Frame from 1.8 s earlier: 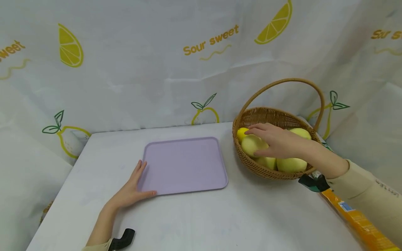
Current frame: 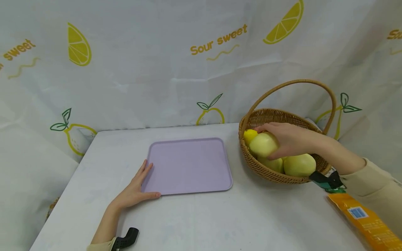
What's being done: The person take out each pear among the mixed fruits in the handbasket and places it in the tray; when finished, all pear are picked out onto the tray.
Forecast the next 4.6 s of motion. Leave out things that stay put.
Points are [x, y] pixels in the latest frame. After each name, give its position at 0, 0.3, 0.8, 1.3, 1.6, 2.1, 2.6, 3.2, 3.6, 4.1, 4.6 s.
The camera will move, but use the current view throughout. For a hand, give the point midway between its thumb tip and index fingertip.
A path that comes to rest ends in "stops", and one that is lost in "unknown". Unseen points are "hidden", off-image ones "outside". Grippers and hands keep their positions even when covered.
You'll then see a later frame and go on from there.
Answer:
pale yellow pear: [264, 145] [265, 141] [253, 140] [229, 141] [215, 143] [196, 148] [181, 149] [168, 147] [163, 146] stops
right hand: [267, 146] [268, 143] [255, 140] [232, 139] [218, 141] [199, 147] [185, 148] [173, 146] [167, 145] stops

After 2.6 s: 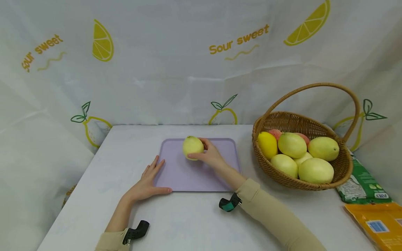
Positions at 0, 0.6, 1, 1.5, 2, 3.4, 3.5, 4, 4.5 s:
pale yellow pear: [193, 148] [181, 145] [176, 144] stops
right hand: [197, 146] [185, 144] [179, 143] [178, 143] [180, 143] [206, 170] [208, 172] [224, 177] [241, 174]

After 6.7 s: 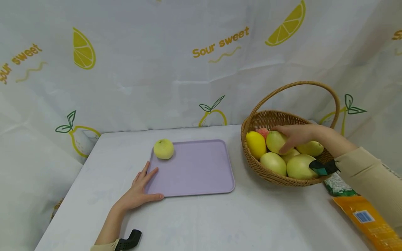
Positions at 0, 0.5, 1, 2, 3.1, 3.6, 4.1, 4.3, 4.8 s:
pale yellow pear with stem: [279, 142] [279, 142] [278, 142] [272, 137] [234, 149] [215, 154] [204, 154] [200, 152] [193, 147]
right hand: [279, 140] [280, 142] [280, 142] [273, 136] [237, 146] [218, 152] [207, 152] [203, 150] [197, 146]

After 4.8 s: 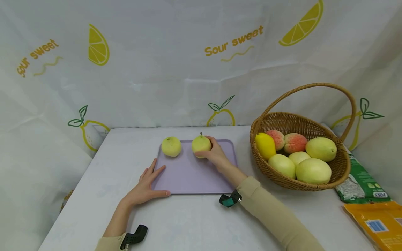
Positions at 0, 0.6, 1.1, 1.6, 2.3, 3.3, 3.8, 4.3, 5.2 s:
right hand: [204, 145] [201, 144] [201, 145] [207, 146] [223, 155] [277, 156] [302, 137] [319, 144] [319, 145]

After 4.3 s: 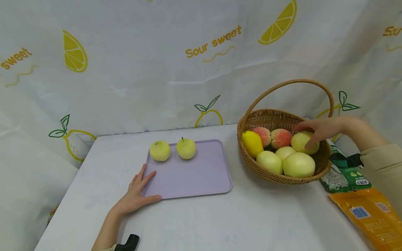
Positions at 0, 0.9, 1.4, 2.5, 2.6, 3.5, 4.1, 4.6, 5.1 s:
pale yellow pear: [305, 142] [302, 138] [291, 137] [268, 137] [266, 138] [232, 148] [217, 158] [212, 154] [210, 148]
right hand: [303, 139] [302, 140] [290, 135] [269, 134] [268, 135] [236, 144] [217, 155] [217, 151] [216, 146]

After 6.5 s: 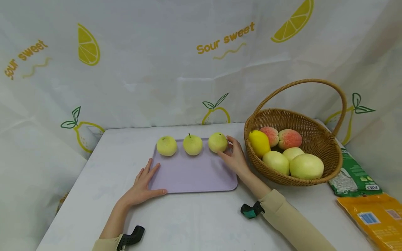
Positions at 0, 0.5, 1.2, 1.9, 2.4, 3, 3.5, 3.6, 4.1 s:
pale yellow pear: [307, 167] [307, 167] [307, 167] [307, 167] [307, 167] [305, 166] [305, 165] [304, 164] [293, 159]
right hand: [228, 144] [228, 154] [232, 168] [265, 166] [293, 161] [303, 169] [303, 168] [303, 166] [292, 157]

